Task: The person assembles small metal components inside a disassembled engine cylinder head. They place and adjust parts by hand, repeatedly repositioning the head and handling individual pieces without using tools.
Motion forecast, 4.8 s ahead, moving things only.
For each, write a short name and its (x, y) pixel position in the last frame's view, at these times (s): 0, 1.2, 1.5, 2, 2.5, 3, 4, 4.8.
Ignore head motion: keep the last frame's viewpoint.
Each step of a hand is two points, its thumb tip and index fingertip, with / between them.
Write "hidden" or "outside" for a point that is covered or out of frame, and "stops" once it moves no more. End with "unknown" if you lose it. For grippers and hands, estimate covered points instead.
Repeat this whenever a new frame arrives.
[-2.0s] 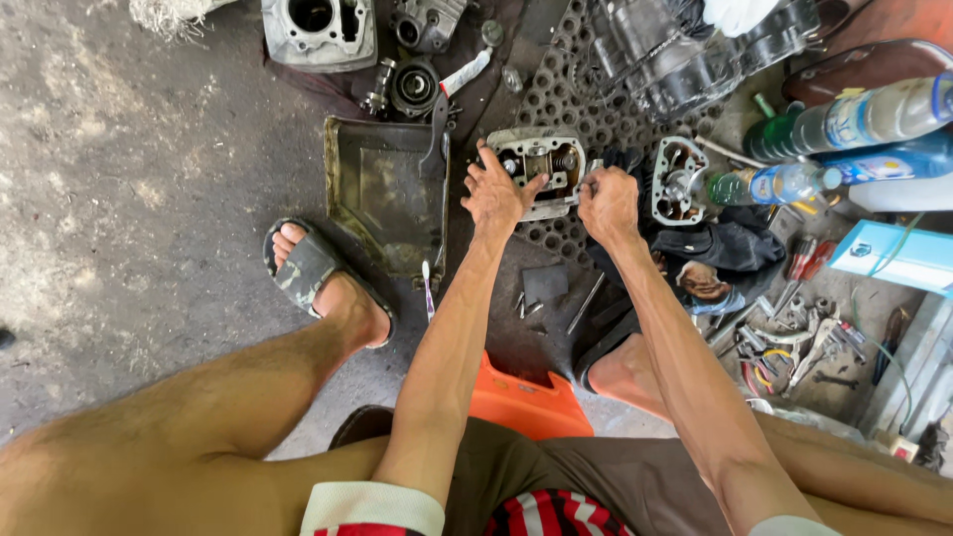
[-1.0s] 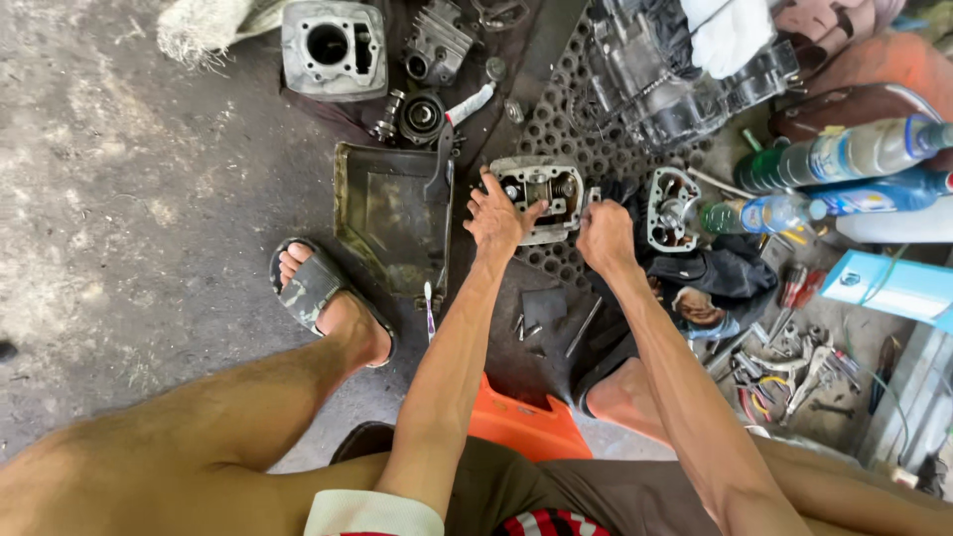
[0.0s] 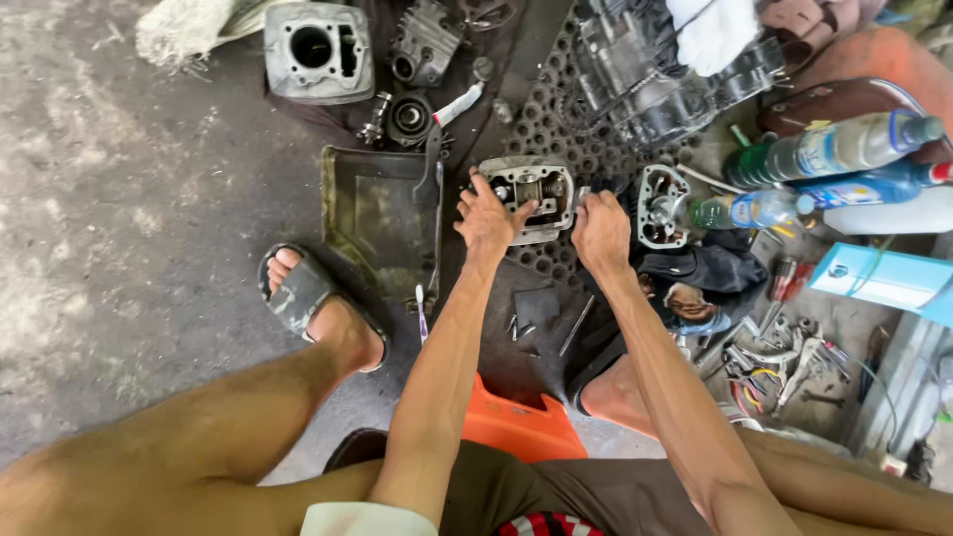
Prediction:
small grey piece of sandpaper: (579, 210) (581, 218) (583, 179) (582, 179) (580, 180) stops
right hand: (580, 207)/(581, 209) (576, 207)/(574, 210) (572, 195)/(575, 193) (575, 199)/(578, 202) (571, 207)/(576, 205) (572, 201)/(575, 195) (572, 207)/(563, 202) (575, 206)/(556, 202)

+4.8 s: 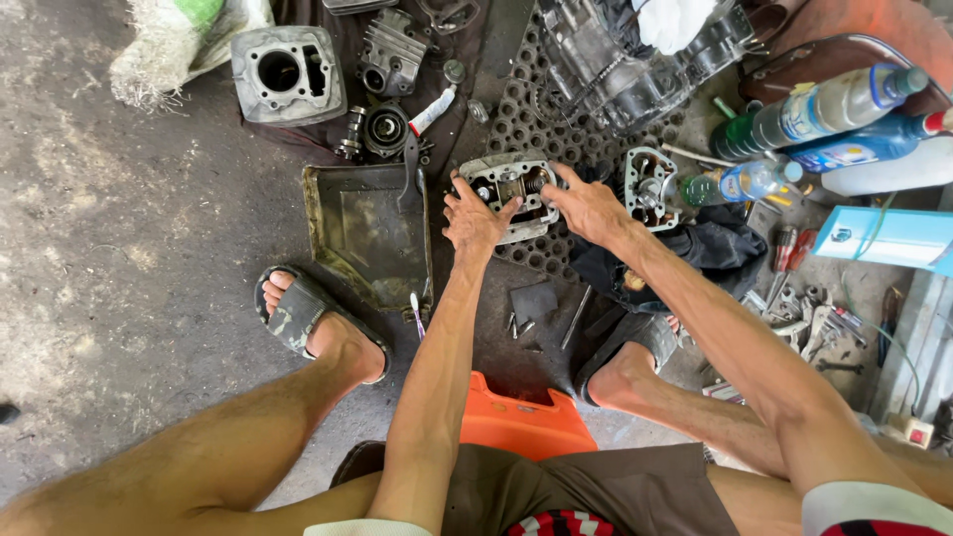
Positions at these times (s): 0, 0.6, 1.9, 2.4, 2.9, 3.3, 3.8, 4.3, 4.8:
small grey piece of sandpaper: (557, 180) (556, 180) (557, 179) (555, 173) (556, 195) (557, 176) (560, 163) (557, 156) (560, 175)
right hand: (557, 199)/(538, 197) (564, 200)/(538, 195) (555, 200)/(542, 199) (550, 190)/(553, 185) (550, 203)/(555, 199) (549, 184)/(551, 182) (549, 168)/(550, 165) (544, 164)/(545, 160) (553, 176)/(555, 172)

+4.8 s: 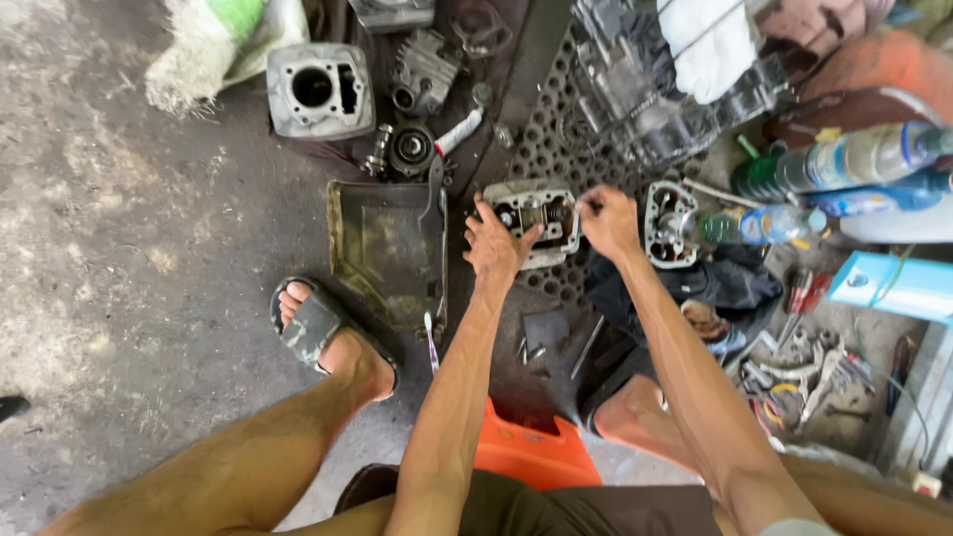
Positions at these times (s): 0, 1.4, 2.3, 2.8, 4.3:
grey cylinder head with valve springs: (532, 222) (534, 220) (558, 242) (563, 228) (562, 231)
small grey piece of sandpaper: (587, 205) (585, 221) (590, 240) (593, 250) (590, 263)
left hand: (541, 228)/(475, 199) (544, 228)/(480, 197) (553, 234)/(587, 202) (554, 252)/(516, 209) (562, 293)/(522, 227)
right hand: (580, 206)/(582, 203) (577, 227)/(580, 222) (551, 293)/(550, 290) (587, 248)/(589, 244) (583, 260)/(587, 258)

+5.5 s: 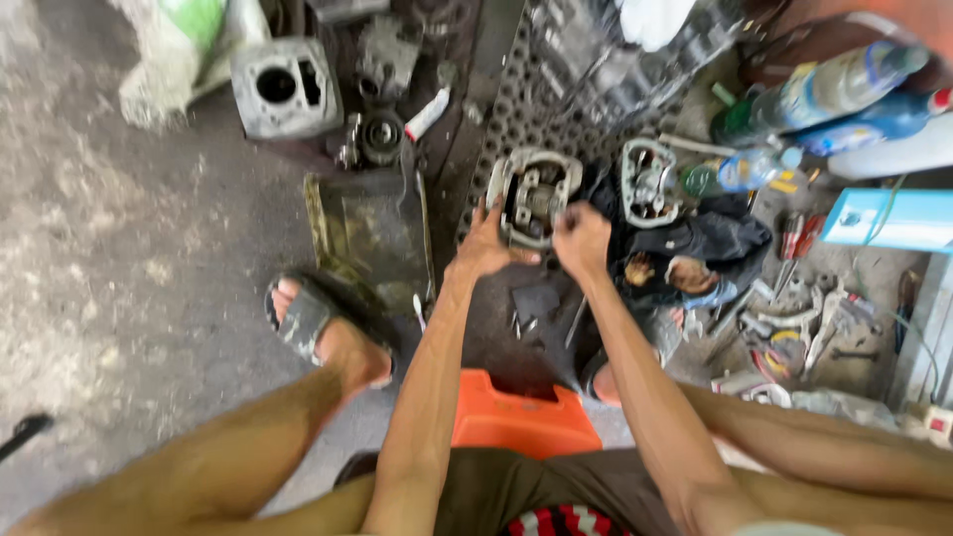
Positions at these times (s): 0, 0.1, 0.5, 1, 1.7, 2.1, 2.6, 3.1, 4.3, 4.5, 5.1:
small grey piece of sandpaper: (566, 220) (566, 228) (565, 219) (564, 216) (564, 225) (573, 211) (574, 222) (576, 211) (579, 227) (570, 226) (584, 228)
left hand: (543, 259)/(500, 198) (543, 258)/(499, 196) (541, 267)/(498, 206) (542, 265)/(497, 205) (541, 264)/(496, 204) (543, 264)/(498, 205) (541, 259)/(498, 202) (542, 263)/(496, 208) (569, 209)/(556, 203) (562, 206)/(551, 216) (551, 206)/(551, 208)

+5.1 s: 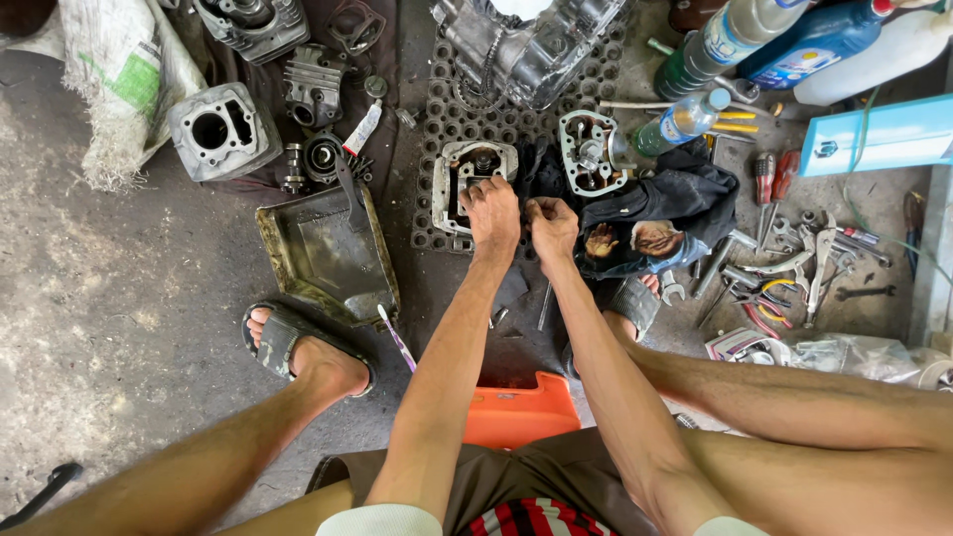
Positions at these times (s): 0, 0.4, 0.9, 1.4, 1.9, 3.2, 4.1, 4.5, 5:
left hand: (500, 193)/(499, 195) (498, 199)/(505, 196) (499, 190)/(506, 183) (499, 192)/(499, 183) (501, 196)/(502, 184) (503, 190)/(502, 188) (501, 234)/(506, 230) (498, 295)/(495, 294) (472, 287)/(473, 285)

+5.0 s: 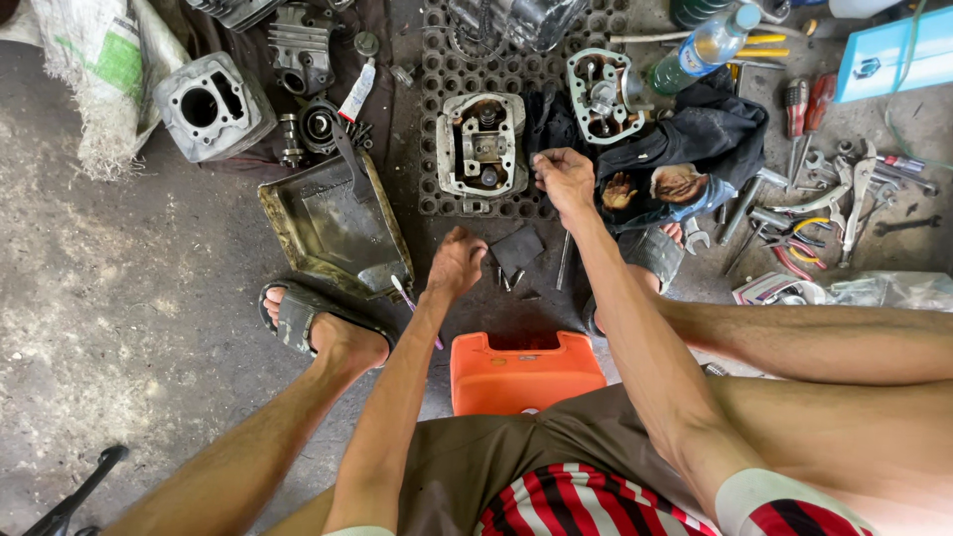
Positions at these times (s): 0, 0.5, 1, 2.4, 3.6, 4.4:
small grey piece of sandpaper: (539, 161) (517, 164) (520, 158) (520, 134) (529, 142) (527, 135)
left hand: (484, 252)/(485, 251) (452, 147)/(443, 152) (466, 158)/(447, 156) stops
right hand: (536, 159)/(538, 157) (506, 167)/(505, 161) (515, 159)/(515, 155) (507, 139)/(507, 138) (519, 139)/(523, 139) (519, 134)/(526, 133)

